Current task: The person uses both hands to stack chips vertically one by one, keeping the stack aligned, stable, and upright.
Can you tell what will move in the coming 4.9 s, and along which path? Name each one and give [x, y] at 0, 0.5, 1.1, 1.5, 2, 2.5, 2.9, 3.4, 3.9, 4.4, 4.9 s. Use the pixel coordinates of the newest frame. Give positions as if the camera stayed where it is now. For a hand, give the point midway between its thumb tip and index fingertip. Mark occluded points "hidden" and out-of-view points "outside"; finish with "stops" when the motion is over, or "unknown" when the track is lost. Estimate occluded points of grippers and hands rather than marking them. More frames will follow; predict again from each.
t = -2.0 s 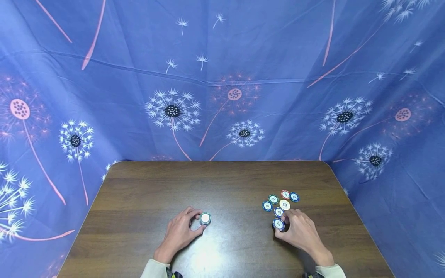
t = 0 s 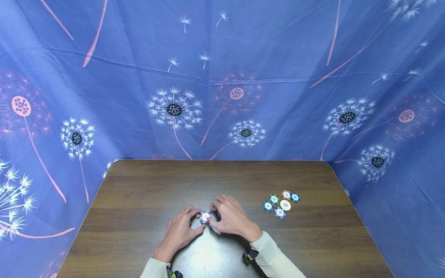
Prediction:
cream white poker chip: [285, 205] [285, 205] [285, 205] [286, 205] [286, 204] [287, 206] [288, 208] [292, 216] [285, 219] [239, 222] [212, 217]
right hand: [214, 217] [247, 225] [293, 217] [295, 210] [294, 209] [294, 212] [295, 214] [300, 222] [293, 225] [246, 227] [219, 223]

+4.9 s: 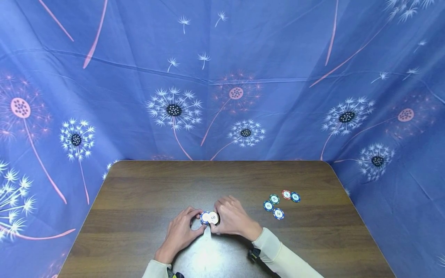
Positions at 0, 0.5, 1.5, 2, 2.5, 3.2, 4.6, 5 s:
dark blue poker chip: [278, 213] [278, 213] [278, 213] [278, 213] [278, 213] [279, 213] [276, 217] [248, 215]
right hand: [219, 223] [213, 221] [239, 225] [276, 228] [287, 218] [287, 218] [283, 220] [255, 220]

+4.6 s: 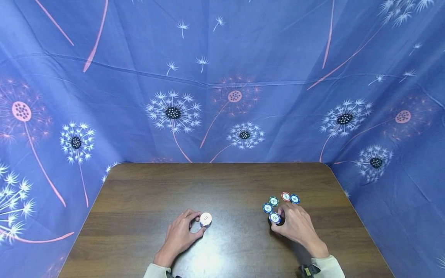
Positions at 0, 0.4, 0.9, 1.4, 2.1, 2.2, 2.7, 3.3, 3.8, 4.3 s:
dark blue poker chip: [275, 219] [247, 217] [213, 218] [207, 217] stops
right hand: [282, 222] [254, 222] [219, 223] [212, 222] [216, 219] [216, 219] [239, 221] [271, 212] [275, 210] [275, 212]

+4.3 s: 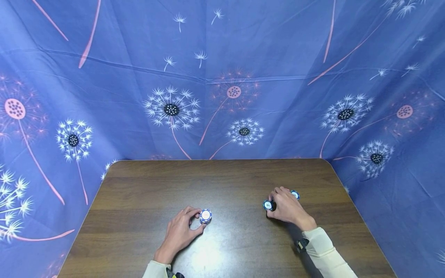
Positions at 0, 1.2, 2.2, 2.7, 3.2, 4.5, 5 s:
light blue poker chip: [268, 205] [253, 210] [207, 214] stops
right hand: [275, 209] [260, 214] [213, 219] [215, 215] [253, 217] [282, 202] [281, 208]

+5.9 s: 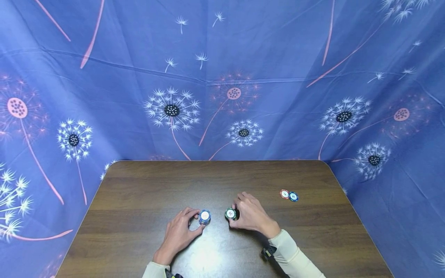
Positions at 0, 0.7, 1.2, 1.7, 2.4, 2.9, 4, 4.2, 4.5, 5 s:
green poker chip: [231, 214] [206, 215] stops
light blue poker chip: [293, 197] [293, 197] [293, 197] [293, 197] [293, 197] [294, 196] [290, 201] [278, 203] [251, 207] [218, 213]
right hand: [238, 217] [212, 219] [216, 213] [257, 214] [302, 199] [302, 201] [296, 206] [285, 207] [258, 211] [224, 216]

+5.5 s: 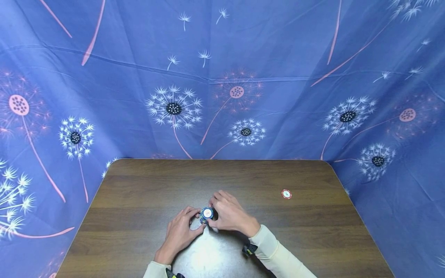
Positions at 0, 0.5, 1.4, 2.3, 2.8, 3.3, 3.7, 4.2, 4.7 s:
red poker chip: [286, 194] [286, 194] [286, 194] [286, 194] [287, 197] [290, 203] [274, 205] [231, 214] [209, 212]
right hand: [213, 216] [213, 215] [284, 204] [295, 198] [295, 202] [297, 208] [282, 210] [237, 217] [215, 215]

